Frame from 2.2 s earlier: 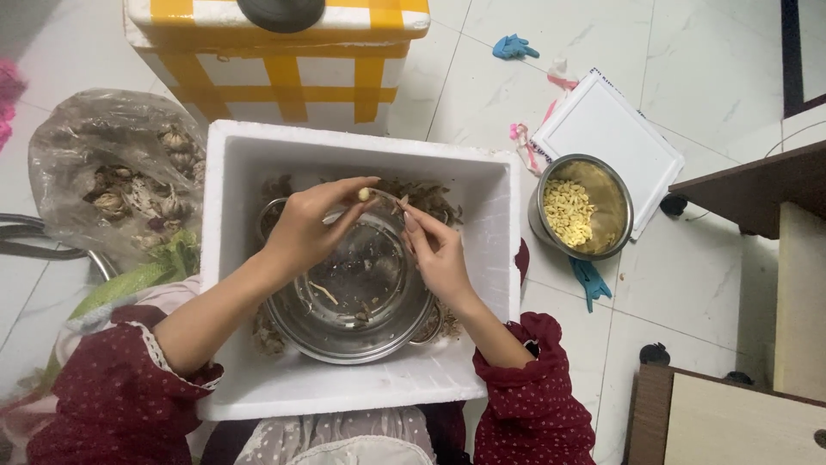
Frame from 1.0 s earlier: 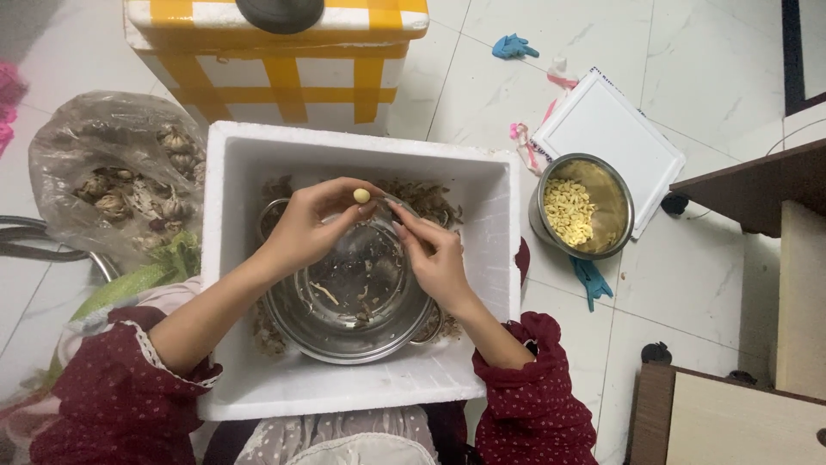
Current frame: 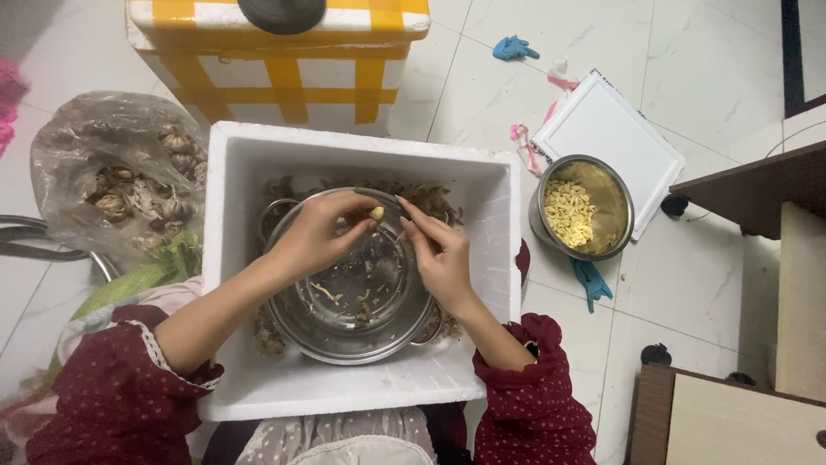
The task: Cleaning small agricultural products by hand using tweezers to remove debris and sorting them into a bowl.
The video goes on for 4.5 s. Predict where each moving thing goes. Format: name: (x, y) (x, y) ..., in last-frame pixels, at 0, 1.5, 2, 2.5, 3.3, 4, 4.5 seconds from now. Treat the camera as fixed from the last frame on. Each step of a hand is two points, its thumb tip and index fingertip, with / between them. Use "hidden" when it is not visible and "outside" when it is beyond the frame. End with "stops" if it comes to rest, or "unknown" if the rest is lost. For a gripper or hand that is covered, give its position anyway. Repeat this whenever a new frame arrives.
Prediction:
small wooden-handled knife: (410, 221) (438, 232) (634, 204) hidden hidden hidden hidden
peeled pale garlic clove: (377, 213) (412, 224) (616, 188) hidden hidden hidden hidden
left hand: (367, 224)/(379, 206) (384, 250)/(390, 245) (375, 243)/(385, 234) (365, 253)/(375, 243) (352, 267)/(354, 248) (355, 260)/(361, 236) (357, 259)/(361, 234)
right hand: (409, 223)/(402, 198) (411, 226)/(415, 218) (613, 187)/(639, 172) (422, 280)/(403, 266) (363, 324)/(363, 322) (365, 328)/(363, 326) (364, 321)/(367, 320)

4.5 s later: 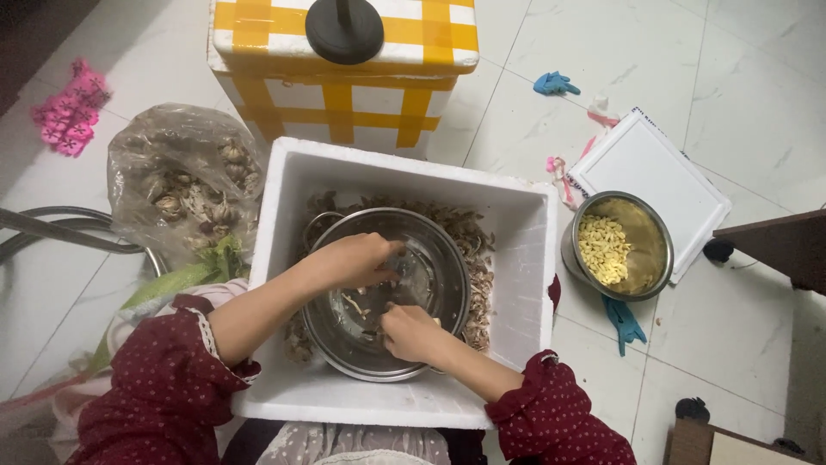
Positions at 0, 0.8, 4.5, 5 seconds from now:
left hand: (394, 275)/(398, 252) (399, 270)/(412, 259) (198, 190)/(192, 177) (200, 201)/(195, 185)
right hand: (392, 336)/(395, 335) (415, 268)/(424, 260) unknown

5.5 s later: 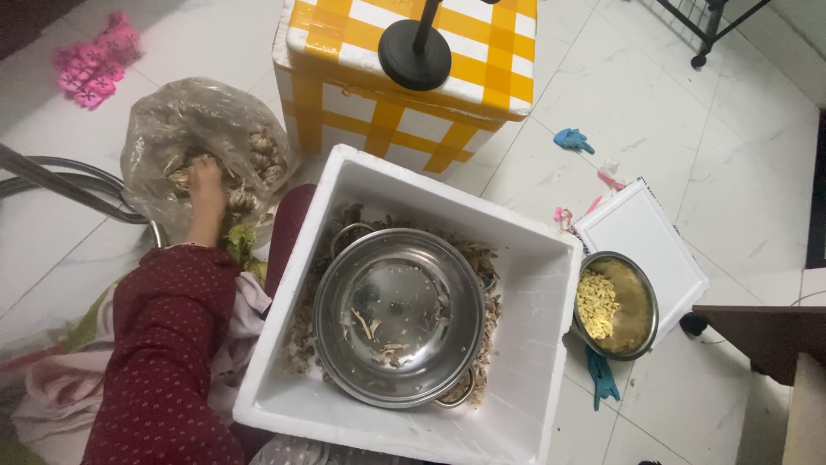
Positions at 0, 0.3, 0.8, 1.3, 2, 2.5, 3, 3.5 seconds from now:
small wooden-handled knife: hidden hidden hidden (491, 46) (506, 52) (481, 65) (505, 38) (523, 119)
garlic clove with brown skin: hidden hidden hidden hidden hidden hidden (206, 173) (295, 178)
left hand: (211, 182)/(211, 165) (215, 185)/(213, 178) (203, 188)/(208, 185) (215, 202)/(219, 199) (216, 192)/(218, 189) (212, 197)/(212, 180) (210, 181)/(207, 166) (291, 183)/(293, 161)

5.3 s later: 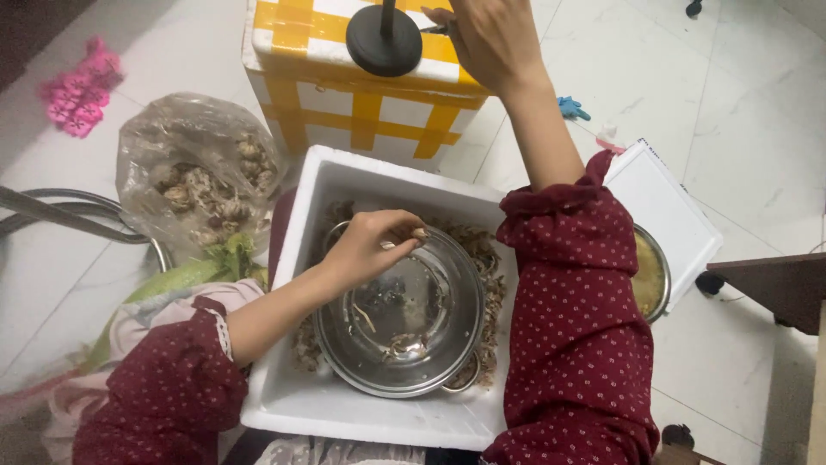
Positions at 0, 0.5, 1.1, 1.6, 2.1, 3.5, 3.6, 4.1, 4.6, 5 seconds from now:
small wooden-handled knife: hidden hidden (455, 19) (461, 221) (435, 239) (445, 248) (450, 244) (429, 243) (427, 248) (422, 244)
garlic clove with brown skin: (419, 232) (418, 231) (420, 229) (413, 216) (417, 222) (413, 227) stops
left hand: (415, 245)/(423, 226) (416, 241)/(424, 226) (417, 242)/(425, 225) (408, 228)/(419, 208) (410, 231)/(422, 212) (413, 235)/(412, 221) (412, 234)/(412, 222) (410, 236)/(412, 223) (408, 241)/(406, 229) (404, 239)/(406, 230)

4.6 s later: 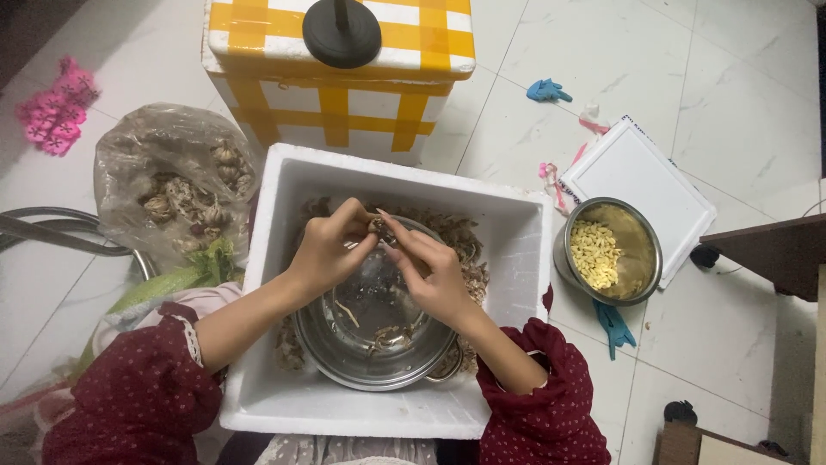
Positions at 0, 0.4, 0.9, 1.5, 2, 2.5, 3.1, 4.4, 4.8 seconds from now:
small wooden-handled knife: (392, 240) (388, 237) (390, 231) (385, 237) (383, 237) (381, 233) (381, 233) (395, 232) (417, 227)
left hand: (375, 235)/(371, 222) (371, 234)/(371, 224) (374, 234)/(374, 222) (370, 233)/(369, 223) (369, 233)/(368, 223) (370, 236)/(369, 227) (369, 235)/(366, 228) (376, 239)/(377, 226) (381, 236)/(388, 221)
right hand: (391, 248)/(383, 214) (391, 248)/(382, 217) (388, 242)/(385, 213) (390, 246)/(380, 214) (392, 246)/(379, 216) (388, 245)/(381, 216) (389, 243)/(379, 217) (402, 236)/(389, 216) (430, 223)/(424, 199)

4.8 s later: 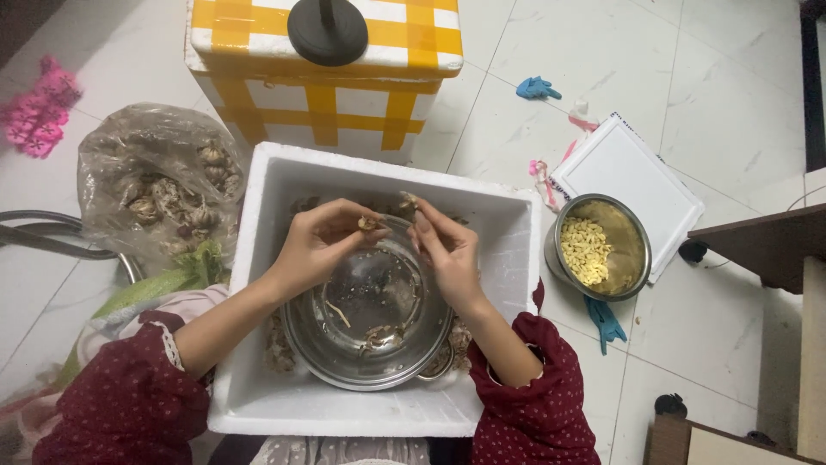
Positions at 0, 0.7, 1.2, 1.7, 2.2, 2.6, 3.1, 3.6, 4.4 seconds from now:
small wooden-handled knife: (408, 225) (377, 229) (381, 231) (408, 223) (376, 227) (377, 228) (380, 231) (389, 227) (395, 222)
left hand: (372, 235)/(379, 219) (366, 233)/(377, 201) (367, 234)/(379, 207) (367, 231)/(380, 203) (364, 229)/(368, 203) (366, 230)/(365, 207) (370, 234)/(371, 211) stops
right hand: (421, 220)/(414, 196) (390, 244)/(374, 212) (390, 241)/(378, 210) (418, 221)/(413, 189) (389, 244)/(376, 210) (388, 247)/(373, 212) (389, 246)/(375, 215) (395, 239)/(384, 212) (404, 231)/(394, 201)

